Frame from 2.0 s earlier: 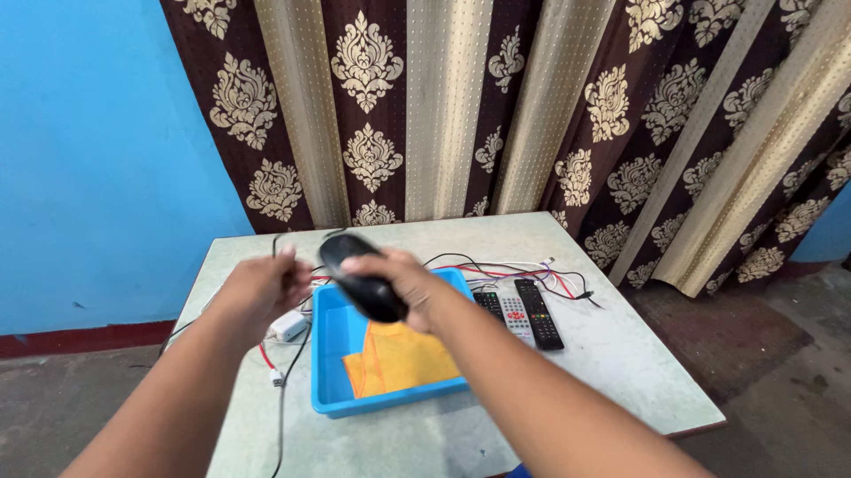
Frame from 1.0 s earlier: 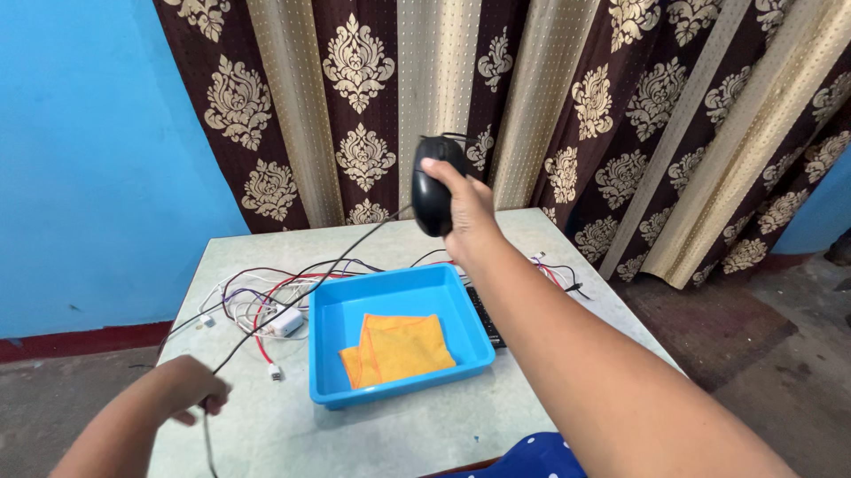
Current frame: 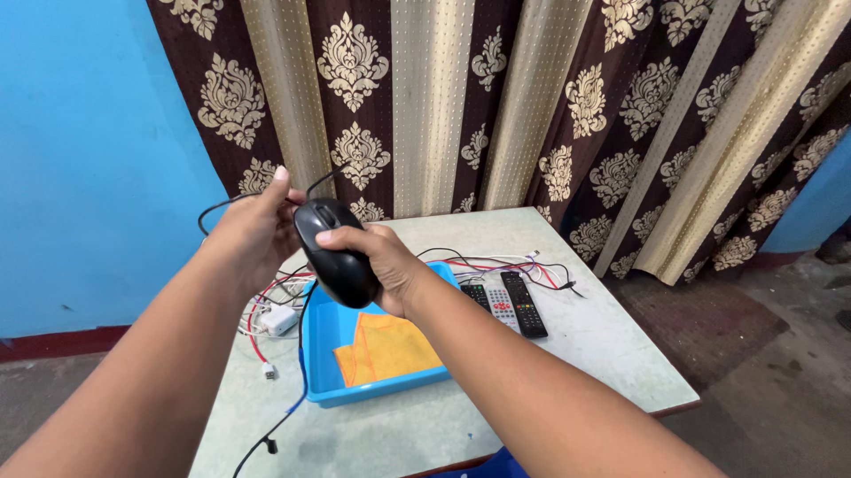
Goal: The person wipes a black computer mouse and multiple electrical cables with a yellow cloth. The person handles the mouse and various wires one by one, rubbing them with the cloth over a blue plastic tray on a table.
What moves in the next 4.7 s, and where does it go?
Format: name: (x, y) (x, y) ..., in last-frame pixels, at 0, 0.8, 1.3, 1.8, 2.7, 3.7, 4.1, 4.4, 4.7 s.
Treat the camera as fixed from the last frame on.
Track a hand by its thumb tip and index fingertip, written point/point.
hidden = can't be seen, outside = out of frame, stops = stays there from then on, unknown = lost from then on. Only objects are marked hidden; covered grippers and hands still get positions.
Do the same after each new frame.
black wired computer mouse: (335, 252) (419, 180) (312, 265) (313, 259) (382, 223) (355, 302) (340, 318) (356, 332) (358, 340)
yellow cloth: (388, 349) (388, 349) (388, 349) (388, 349) (388, 349) (388, 349) (388, 349) (388, 349) (405, 339)
left hand: (283, 172)/(305, 202) (242, 417)/(235, 428) (268, 214)/(272, 241) (267, 225)/(294, 259) (242, 265)/(250, 279) (325, 286)/(347, 301) (325, 300)/(344, 308) (352, 318)/(358, 319) (352, 321)/(361, 321)
right hand: (326, 237)/(319, 247) (416, 153)/(404, 159) (306, 248)/(294, 254) (296, 245)/(294, 252) (372, 202)/(376, 210) (341, 290)/(346, 289) (376, 303)/(378, 293) (411, 323)/(411, 316) (397, 375)/(401, 338)

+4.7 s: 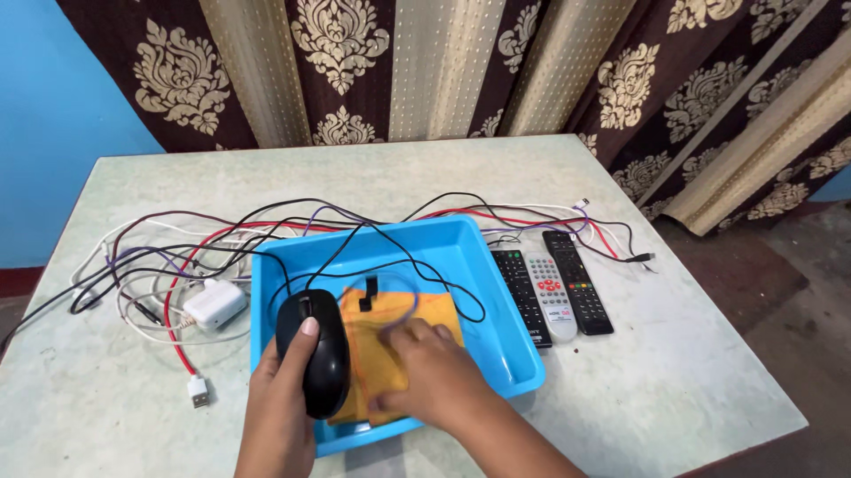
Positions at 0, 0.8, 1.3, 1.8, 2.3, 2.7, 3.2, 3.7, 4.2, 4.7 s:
black wired computer mouse: (314, 352) hidden hidden (331, 383) (328, 369) (265, 329) (272, 347) (227, 371) (178, 393) (148, 355)
yellow cloth: (392, 352) (304, 333) (284, 341) (327, 330) (330, 317) (305, 361) (311, 328) (345, 345) (326, 351) (323, 348)
left hand: (304, 325)/(320, 317) (283, 325)/(315, 303) (313, 341)/(336, 317) (328, 345)/(352, 328) (306, 323)/(336, 303) (268, 320)/(257, 294) (329, 373)/(306, 318) (305, 382)/(277, 338) (226, 405)/(220, 371) (259, 355)/(261, 324)
right hand: (377, 404)/(383, 340) (312, 402)/(289, 347) (287, 399)/(290, 341) (341, 326)/(340, 300) (349, 309)/(339, 287) (317, 365)/(317, 351) (326, 353)/(319, 314) (373, 345)/(362, 322) (369, 352)/(352, 327) (362, 352)/(349, 325)

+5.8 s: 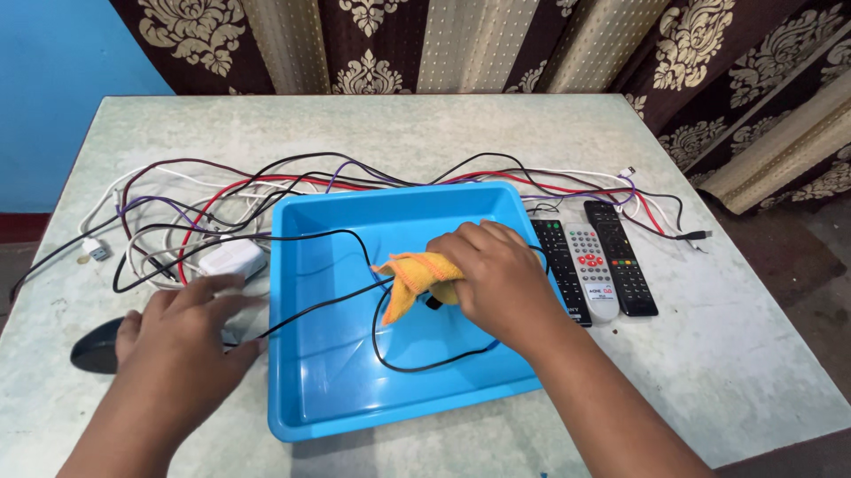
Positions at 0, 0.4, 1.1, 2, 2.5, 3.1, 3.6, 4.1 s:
yellow cloth: (423, 279) (385, 308) (424, 278) (421, 266) (365, 292) (435, 259) (404, 272) (408, 272)
left hand: (261, 346)/(261, 305) (340, 334)/(344, 319) (297, 309)/(278, 256) (195, 285)/(180, 287) (321, 307)/(314, 293) (203, 311)/(173, 260) (275, 298)/(265, 288) (280, 305)/(257, 259)
right hand: (461, 274)/(437, 253) (430, 305)/(396, 279) (466, 277)/(441, 250) (470, 267)/(445, 235) (399, 304)/(385, 263) (465, 264)/(447, 233) (444, 275)/(419, 248) (454, 282)/(424, 248)

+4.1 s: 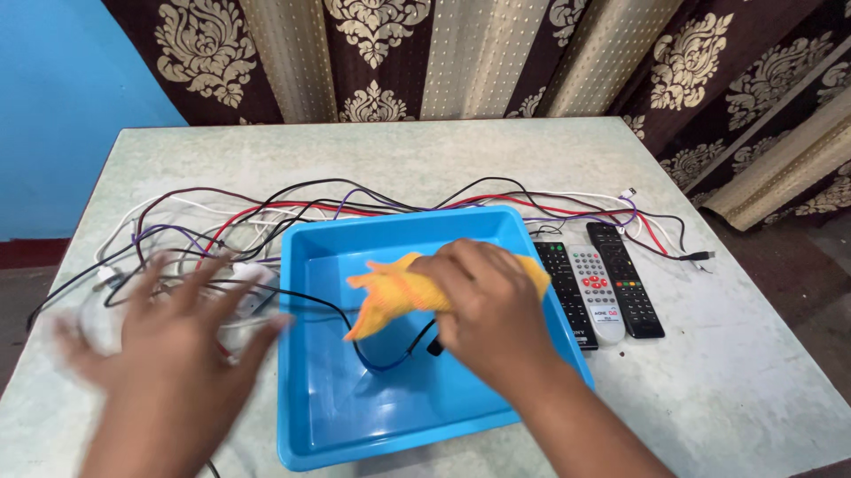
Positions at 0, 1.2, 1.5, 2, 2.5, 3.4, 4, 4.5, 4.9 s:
yellow cloth: (406, 291) (377, 306) (366, 296) (425, 271) (377, 297) (373, 293) (422, 271) (389, 320) (390, 317)
left hand: (281, 326)/(258, 281) (326, 324)/(313, 348) (235, 284)/(234, 320) (156, 317)/(144, 313) (314, 325)/(292, 332) (277, 313)/(277, 304) (195, 335)/(184, 303) (269, 328)/(266, 231) (351, 341)/(328, 350)
right hand: (450, 300)/(420, 267) (418, 315)/(391, 281) (386, 316)/(388, 274) (461, 276)/(445, 248) (423, 308)/(394, 273) (421, 305)/(393, 273) (453, 282)/(437, 249) (410, 326)/(390, 302) (396, 324)/(384, 294)

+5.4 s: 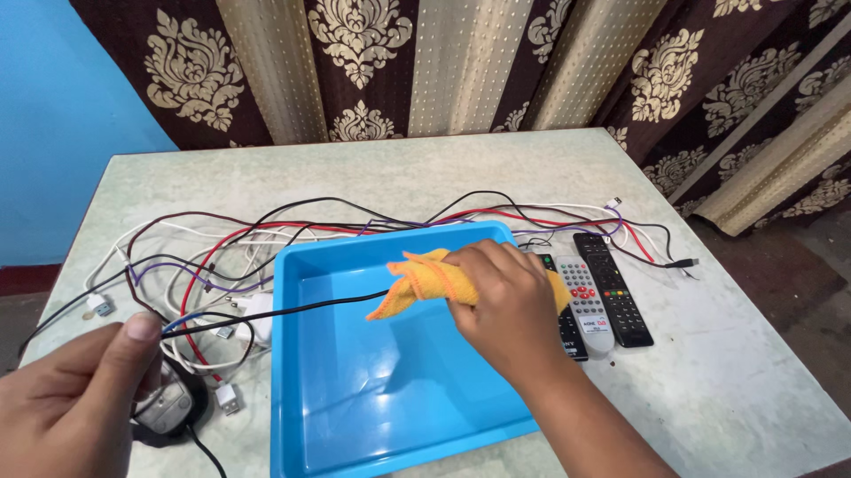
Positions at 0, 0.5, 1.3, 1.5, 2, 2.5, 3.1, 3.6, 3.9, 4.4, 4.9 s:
black wired computer mouse: (162, 396) (162, 396) (162, 396) (162, 396) (162, 396) (162, 396) (162, 396) (131, 421) outside (57, 477) (38, 466)
yellow cloth: (433, 280) (399, 320) (385, 327) (382, 322) (365, 345) (346, 343) (368, 336) (369, 337) (377, 377) (395, 360) (397, 338)
left hand: (147, 327)/(158, 363) (356, 339)/(359, 316) (341, 352)/(339, 360) (333, 360)/(350, 357) (304, 327)/(332, 328) (244, 329)/(269, 326) (132, 371)/(91, 348) (207, 406)/(113, 371) (171, 456)/(77, 443) (189, 438)/(111, 375) (265, 329)/(257, 289)
right hand: (454, 295)/(451, 266) (408, 329)/(389, 300) (419, 331)/(390, 303) (413, 328)/(393, 297) (349, 340)/(344, 280) (370, 351)/(359, 304) (381, 348)/(379, 304) (380, 352)/(379, 310) (389, 393)/(384, 344) (401, 372)/(407, 327) (406, 350)/(411, 309)

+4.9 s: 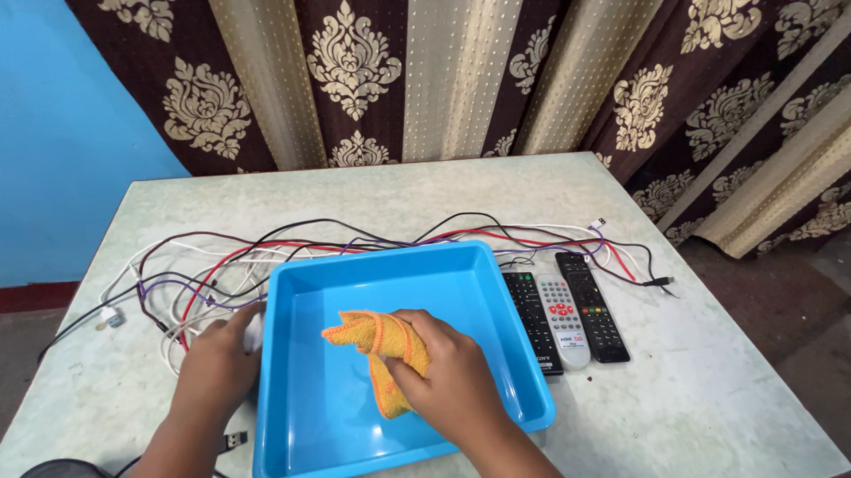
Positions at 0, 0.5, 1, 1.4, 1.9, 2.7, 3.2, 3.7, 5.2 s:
yellow cloth: (382, 348) (407, 340) (410, 202) (301, 205) (429, 255) (272, 339) (353, 318) (441, 289) (459, 292)
white charger with cable: (253, 332) (119, 237) (201, 200) (267, 259) (256, 230) (172, 251) (21, 236) (146, 358) outside
left hand: (265, 341)/(258, 303) (119, 252)/(91, 197) (221, 206)/(218, 140) (261, 212)/(292, 168) (262, 202)/(231, 170) (265, 226)/(229, 178) (60, 182)/(37, 183) (168, 333)/(159, 349) (148, 340)/(152, 333)
right hand: (390, 359)/(395, 320) (411, 335)/(432, 298) (465, 209)/(456, 158) (296, 267)/(308, 162) (455, 186)/(437, 181) (322, 306)/(298, 182) (407, 329)/(421, 287) (482, 309)/(488, 273) (487, 309)/(490, 276)

